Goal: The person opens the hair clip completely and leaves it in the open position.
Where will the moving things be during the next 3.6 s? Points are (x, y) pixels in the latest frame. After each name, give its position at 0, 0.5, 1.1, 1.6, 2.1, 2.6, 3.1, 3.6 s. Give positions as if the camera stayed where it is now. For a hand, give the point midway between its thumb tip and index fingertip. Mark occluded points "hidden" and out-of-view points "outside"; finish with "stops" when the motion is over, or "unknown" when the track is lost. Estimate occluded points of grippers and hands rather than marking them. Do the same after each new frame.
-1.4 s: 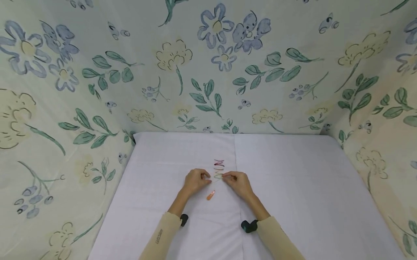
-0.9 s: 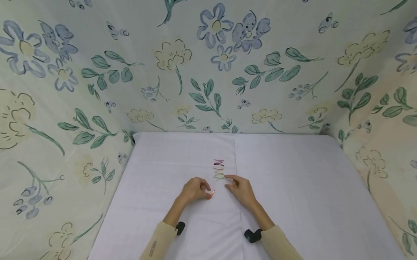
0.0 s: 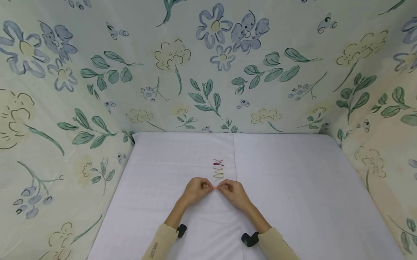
right hand: (221, 189) (223, 190) (226, 192) (226, 187) (226, 184) stops

